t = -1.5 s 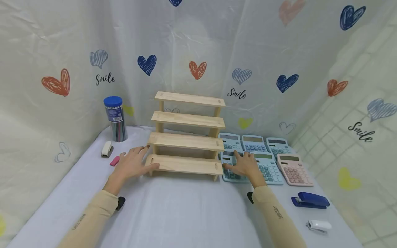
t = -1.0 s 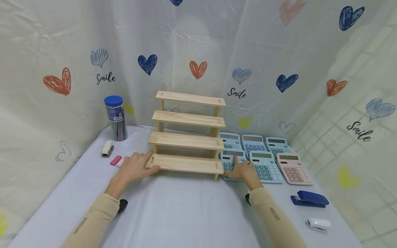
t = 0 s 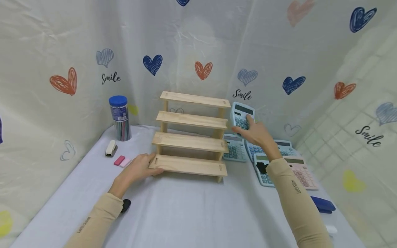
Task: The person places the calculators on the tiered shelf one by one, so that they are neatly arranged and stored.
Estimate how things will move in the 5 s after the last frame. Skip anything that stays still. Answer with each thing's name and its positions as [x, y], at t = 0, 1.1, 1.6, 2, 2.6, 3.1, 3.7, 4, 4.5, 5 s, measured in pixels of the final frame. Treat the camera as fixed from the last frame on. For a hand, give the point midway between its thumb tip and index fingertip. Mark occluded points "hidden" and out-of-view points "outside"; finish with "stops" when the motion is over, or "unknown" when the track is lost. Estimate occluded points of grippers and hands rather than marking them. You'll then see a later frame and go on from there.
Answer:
light blue calculator: [243, 119] [201, 95] [179, 92] stops
light teal calculator: [265, 171] [265, 171] [265, 171] [265, 171] [265, 171] [270, 169] [263, 153] [254, 124] [227, 98] [211, 95]
right hand: [246, 120] [201, 98] [178, 95] [187, 93] [250, 149] [269, 168] [266, 154] [255, 126] [228, 99] [213, 95]

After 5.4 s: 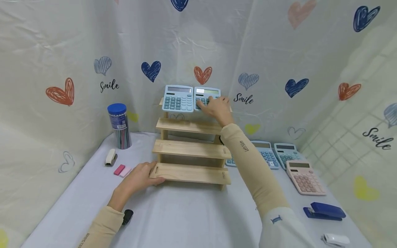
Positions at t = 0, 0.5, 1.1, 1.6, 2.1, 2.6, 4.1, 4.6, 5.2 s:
pink calculator: [305, 178] [305, 178] [305, 178] [305, 177] [303, 176] [291, 151] [199, 128] [192, 126] [178, 123]
right hand: [209, 98] [240, 111] [292, 150] [302, 170] [304, 170] [292, 149] [202, 130] [192, 125] [179, 127]

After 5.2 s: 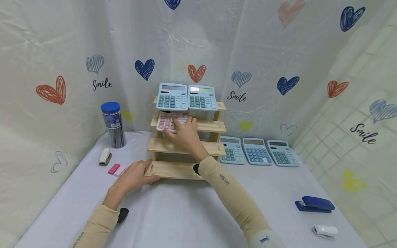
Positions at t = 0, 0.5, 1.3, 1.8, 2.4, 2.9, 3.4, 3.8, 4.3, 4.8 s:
light teal calculator: [233, 150] [233, 150] [233, 150] [231, 150] [232, 147] [247, 132] [218, 131] [208, 126] [204, 122] [205, 122]
right hand: [173, 125] [175, 124] [241, 138] [233, 149] [234, 145] [248, 133] [222, 134] [209, 126] [205, 119] [219, 118]

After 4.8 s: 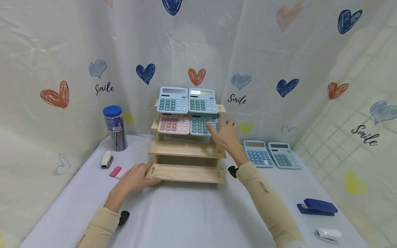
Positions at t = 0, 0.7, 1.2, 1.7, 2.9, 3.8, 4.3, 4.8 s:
blue calculator with blue keys: [258, 154] [258, 154] [257, 153] [251, 154] [205, 153] [177, 148] [172, 147] [172, 147]
right hand: [219, 120] [260, 149] [257, 154] [254, 154] [208, 156] [178, 151] [176, 151] [226, 156]

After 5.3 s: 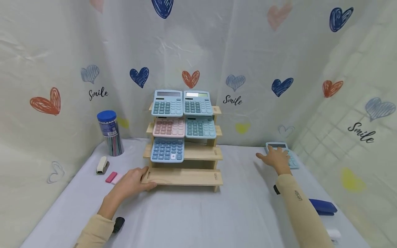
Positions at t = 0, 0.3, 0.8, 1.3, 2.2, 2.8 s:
light teal calculator: [282, 155] [280, 155] [279, 155] [260, 155] [225, 162] [201, 154]
right hand: [269, 150] [279, 154] [279, 157] [263, 156] [232, 169] [204, 157]

